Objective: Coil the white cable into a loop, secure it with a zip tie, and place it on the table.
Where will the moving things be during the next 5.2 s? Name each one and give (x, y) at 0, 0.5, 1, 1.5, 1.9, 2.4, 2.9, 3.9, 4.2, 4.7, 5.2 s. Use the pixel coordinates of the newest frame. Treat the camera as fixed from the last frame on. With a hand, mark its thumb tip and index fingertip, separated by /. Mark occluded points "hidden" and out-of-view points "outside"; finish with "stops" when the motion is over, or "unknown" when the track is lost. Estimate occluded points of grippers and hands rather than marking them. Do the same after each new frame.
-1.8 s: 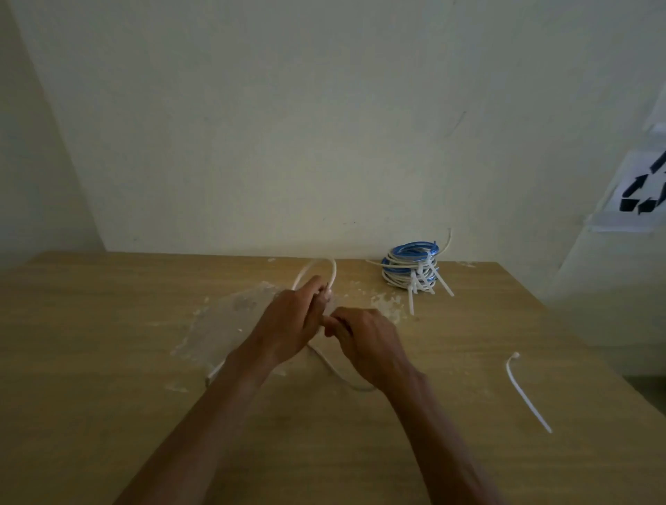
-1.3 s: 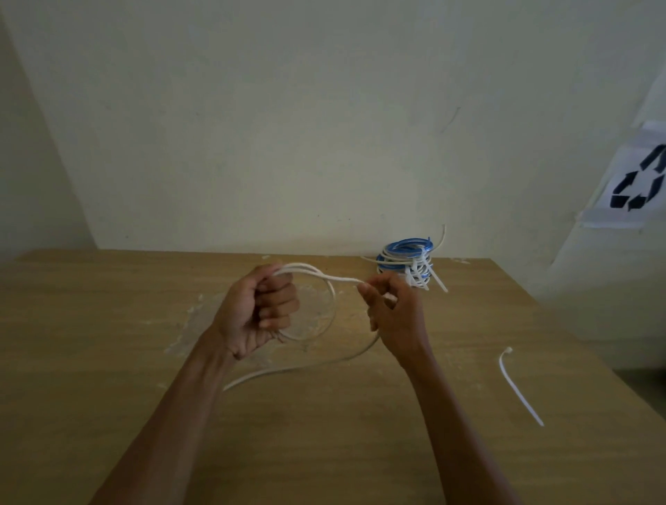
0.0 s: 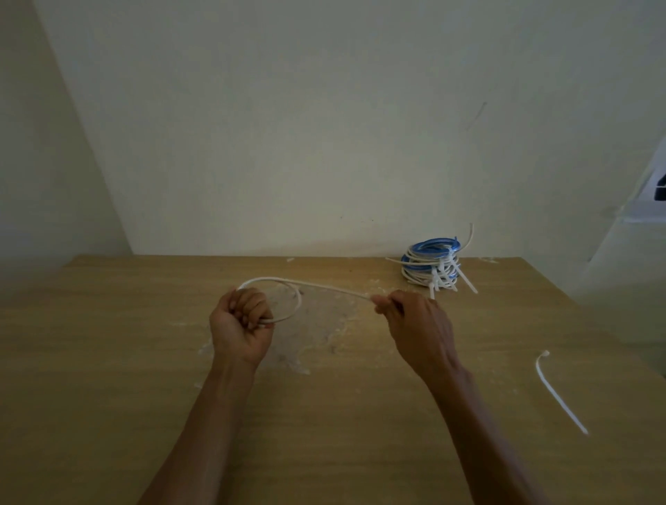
white cable: (291, 294) (293, 307) (369, 312) (321, 324) (322, 321) (318, 321) (301, 309) (324, 333) (326, 348) (329, 370) (340, 387)
left hand: (246, 289)/(236, 308) (256, 272)/(261, 287) (350, 305)/(340, 346) (297, 288)/(284, 317) (293, 287)/(279, 316) (287, 287)/(274, 316) (265, 283)/(254, 311) (291, 283)/(301, 322) (303, 299)/(319, 313) (309, 300)/(330, 326) (315, 299)/(328, 330)
right hand: (373, 297)/(380, 312) (358, 321)/(345, 307) (390, 285)/(378, 298) (363, 309)/(371, 273) (361, 311)/(366, 307) (349, 328)/(348, 288) (351, 328)/(342, 320) (335, 312)/(348, 284) (345, 318)/(337, 309) (321, 339)/(308, 322) (311, 355)/(308, 352)

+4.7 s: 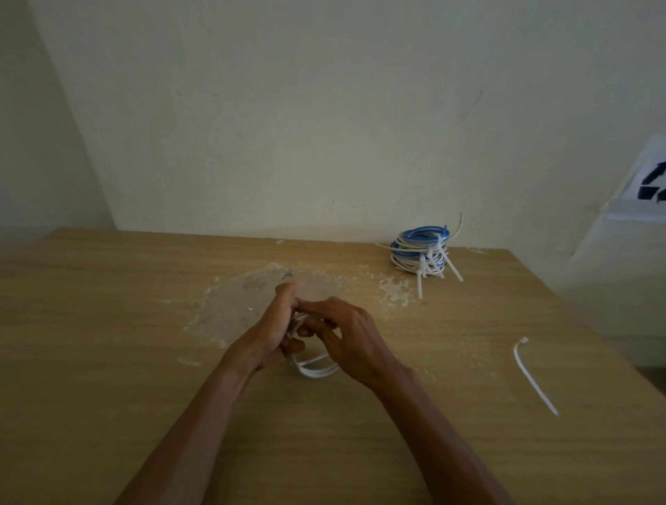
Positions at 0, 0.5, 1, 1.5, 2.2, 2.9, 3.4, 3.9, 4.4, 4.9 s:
white cable: (315, 349) (325, 366) (341, 342) (368, 352) (303, 307) (329, 326) (337, 340) (343, 346) stops
white zip tie: (532, 379) (532, 379) (532, 379) (467, 348) (354, 293) (311, 303) (334, 299) (353, 305) (351, 306) (348, 311)
left hand: (298, 280)/(318, 307) (305, 280)/(316, 310) (325, 288)/(334, 323) (349, 312)/(351, 336) (271, 301)/(282, 307) (312, 293)/(316, 308) (332, 293)/(336, 288) (345, 305)/(348, 305) (343, 306)/(348, 303) (344, 313)/(347, 305)
right hand: (309, 319)/(296, 302) (298, 333)/(295, 331) (340, 300)/(334, 304) (486, 315)/(507, 319) (369, 286)/(380, 281) (332, 322)/(326, 320) (347, 305)/(349, 296) (361, 298)/(361, 289) (358, 301)/(361, 289) (353, 309)/(350, 300)

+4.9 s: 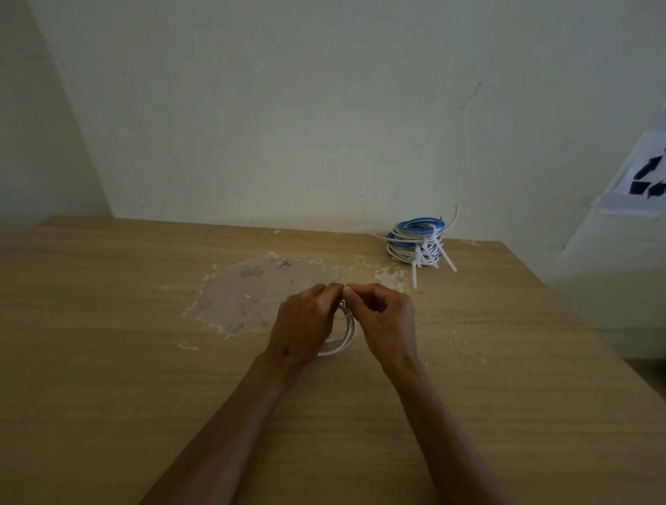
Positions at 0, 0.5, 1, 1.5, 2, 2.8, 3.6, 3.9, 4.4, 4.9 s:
white cable: (336, 331) (337, 335) (337, 329) (341, 335) (345, 334) (350, 340) (352, 354) (350, 354) (350, 349) (329, 373)
white zip tie: (343, 296) (356, 305) (349, 299) (353, 298) (355, 300) (358, 300) (367, 291) (371, 288) (364, 282) (358, 330)
left hand: (340, 299)/(343, 292) (348, 293)/(350, 281) (335, 296)/(330, 297) (350, 303)/(339, 304) (347, 299)/(355, 292) (352, 293)/(347, 306) (360, 305)/(353, 317) (359, 307)/(357, 315) (357, 299)/(367, 308) (352, 320)/(339, 308)
right hand: (348, 295)/(346, 286) (355, 293)/(355, 291) (353, 288)/(354, 284) (364, 282)/(361, 281) (369, 277)/(369, 276) (367, 278)/(368, 277) (382, 264)/(384, 265) (386, 259)/(385, 259) (380, 253)/(379, 254) (358, 311)/(368, 313)

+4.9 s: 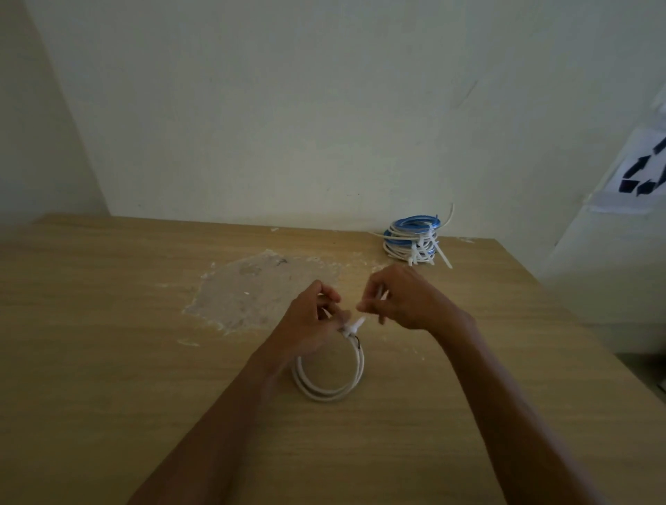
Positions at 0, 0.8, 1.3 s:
white cable: (328, 367) (398, 190) (417, 216)
white zip tie: (357, 324) (416, 217) (425, 225)
left hand: (350, 315)/(337, 303) (324, 294)/(308, 276) (324, 312)/(317, 298)
right hand: (356, 306)/(366, 308) (418, 231)/(414, 230) (427, 237)/(422, 239)

